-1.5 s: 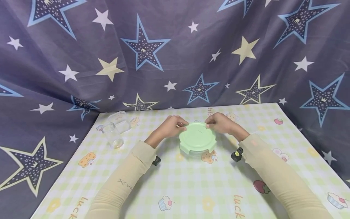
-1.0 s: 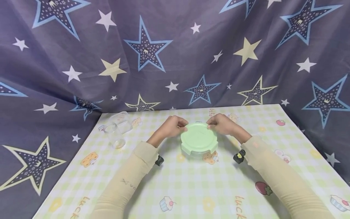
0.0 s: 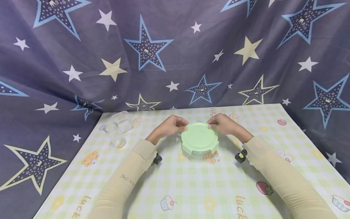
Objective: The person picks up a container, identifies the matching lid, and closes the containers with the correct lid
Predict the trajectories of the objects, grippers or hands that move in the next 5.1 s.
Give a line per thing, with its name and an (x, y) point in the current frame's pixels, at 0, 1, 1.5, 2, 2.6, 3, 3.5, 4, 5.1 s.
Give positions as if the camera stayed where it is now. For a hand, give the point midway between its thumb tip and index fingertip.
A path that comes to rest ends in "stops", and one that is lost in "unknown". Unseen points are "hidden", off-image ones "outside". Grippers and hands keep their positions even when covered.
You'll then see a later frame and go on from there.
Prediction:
round container with green lid: (200, 140) (198, 140) (198, 140) (199, 140) (200, 138) (201, 132) (201, 124) (200, 117) (199, 110)
left hand: (184, 126) (185, 140) (185, 148) (185, 149) (186, 147) (188, 142) (188, 133) (188, 126) (188, 116)
right hand: (203, 126) (201, 135) (202, 149) (204, 150) (205, 146) (206, 141) (205, 133) (204, 126) (202, 117)

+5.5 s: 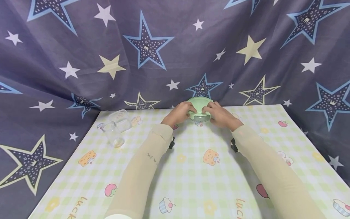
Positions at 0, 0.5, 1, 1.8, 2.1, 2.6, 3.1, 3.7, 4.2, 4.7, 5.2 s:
left hand: (188, 114) (189, 115) (173, 113) (142, 115) (128, 117) (116, 121) (111, 125) (108, 126) (108, 130) (109, 130) (114, 127)

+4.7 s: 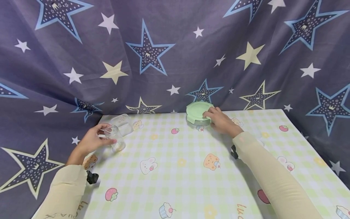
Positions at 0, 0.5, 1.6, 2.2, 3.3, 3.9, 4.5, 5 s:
clear cylindrical jar: (115, 138) (120, 135) (142, 129) (155, 125) (179, 125) (190, 126) (194, 128) (195, 128)
left hand: (111, 133) (116, 130) (138, 123) (150, 119) (175, 120) (186, 121) (191, 122) (192, 122)

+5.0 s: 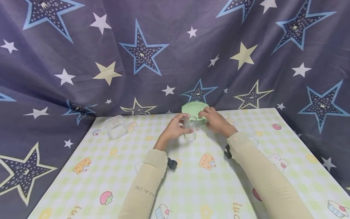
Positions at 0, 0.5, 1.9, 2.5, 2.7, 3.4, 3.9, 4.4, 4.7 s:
small clear round lid: (252, 142) (252, 142) (252, 142) (252, 142) (252, 142) (251, 142) (253, 142) (249, 133) (240, 125)
right hand: (199, 120) (200, 120) (234, 124) (249, 131) (252, 134) (249, 140) (251, 140) (247, 130) (239, 123)

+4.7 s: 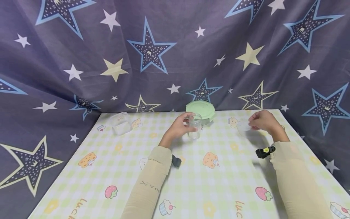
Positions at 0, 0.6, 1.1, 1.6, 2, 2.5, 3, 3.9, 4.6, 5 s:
small clear round lid: (244, 125) (227, 114) (216, 107) (204, 105) (197, 104) (194, 104) stops
left hand: (192, 121) (192, 121) (192, 121) (191, 119) (183, 108) (184, 102) (184, 102) (185, 103) stops
right hand: (243, 123) (227, 113) (216, 106) (205, 103) (199, 102) (194, 100) (193, 100) (194, 101) (194, 100) (191, 103)

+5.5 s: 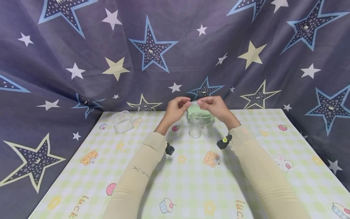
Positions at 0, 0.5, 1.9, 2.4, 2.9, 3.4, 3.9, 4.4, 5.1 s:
small clear round lid: (194, 104) (194, 105) (196, 111) (197, 112) (197, 115) stops
left hand: (186, 101) (185, 103) (187, 108) (187, 110) (185, 117) (191, 123) stops
right hand: (193, 102) (192, 103) (189, 111) (188, 111) (189, 113) (188, 115) stops

